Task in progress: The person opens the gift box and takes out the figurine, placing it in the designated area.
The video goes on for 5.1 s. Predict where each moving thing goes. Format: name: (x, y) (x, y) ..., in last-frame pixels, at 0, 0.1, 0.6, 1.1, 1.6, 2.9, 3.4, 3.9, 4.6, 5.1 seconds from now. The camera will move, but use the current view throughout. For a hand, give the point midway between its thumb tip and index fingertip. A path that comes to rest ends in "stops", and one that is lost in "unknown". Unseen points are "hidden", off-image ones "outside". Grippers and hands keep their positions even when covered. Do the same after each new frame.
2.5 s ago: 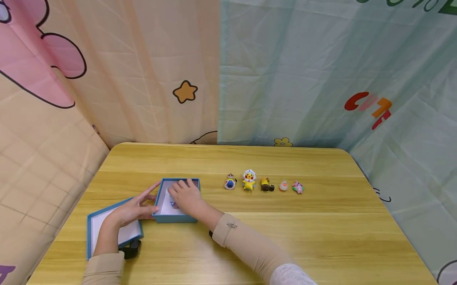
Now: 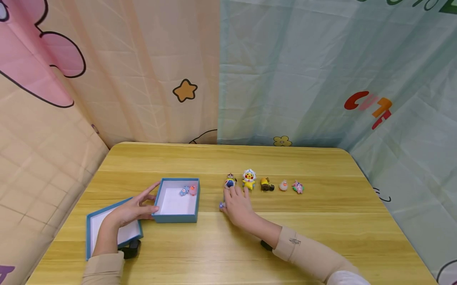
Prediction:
right hand: (220, 200) (221, 204) (224, 209) (224, 209) (219, 202) (175, 193) (175, 195) (174, 198) (175, 198) (178, 199)

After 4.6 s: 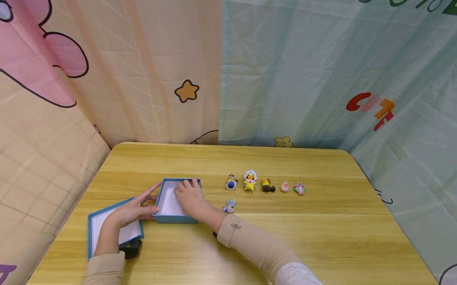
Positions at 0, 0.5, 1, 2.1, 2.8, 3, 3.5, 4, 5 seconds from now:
right hand: (176, 198) (179, 199) (178, 199) (181, 193) (221, 199) (228, 202) (241, 206) stops

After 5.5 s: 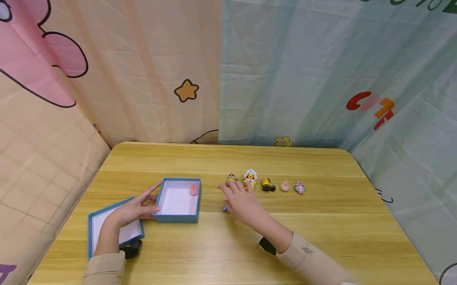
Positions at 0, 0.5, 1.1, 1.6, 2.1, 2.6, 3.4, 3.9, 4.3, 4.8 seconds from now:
right hand: (219, 196) (191, 193) (181, 194) (183, 194) (183, 196) (179, 196) (184, 192) stops

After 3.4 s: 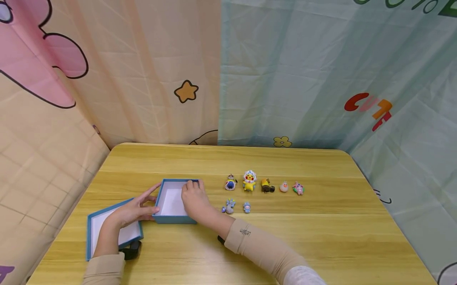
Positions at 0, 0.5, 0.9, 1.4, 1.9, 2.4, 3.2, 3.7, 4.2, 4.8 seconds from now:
small pink figurine: hidden hidden hidden hidden hidden hidden hidden (193, 185) (218, 185) (250, 193)
right hand: (184, 193) (186, 193) (186, 193) (187, 193) (187, 193) (187, 192) (184, 188) (191, 185) (220, 187) (249, 192)

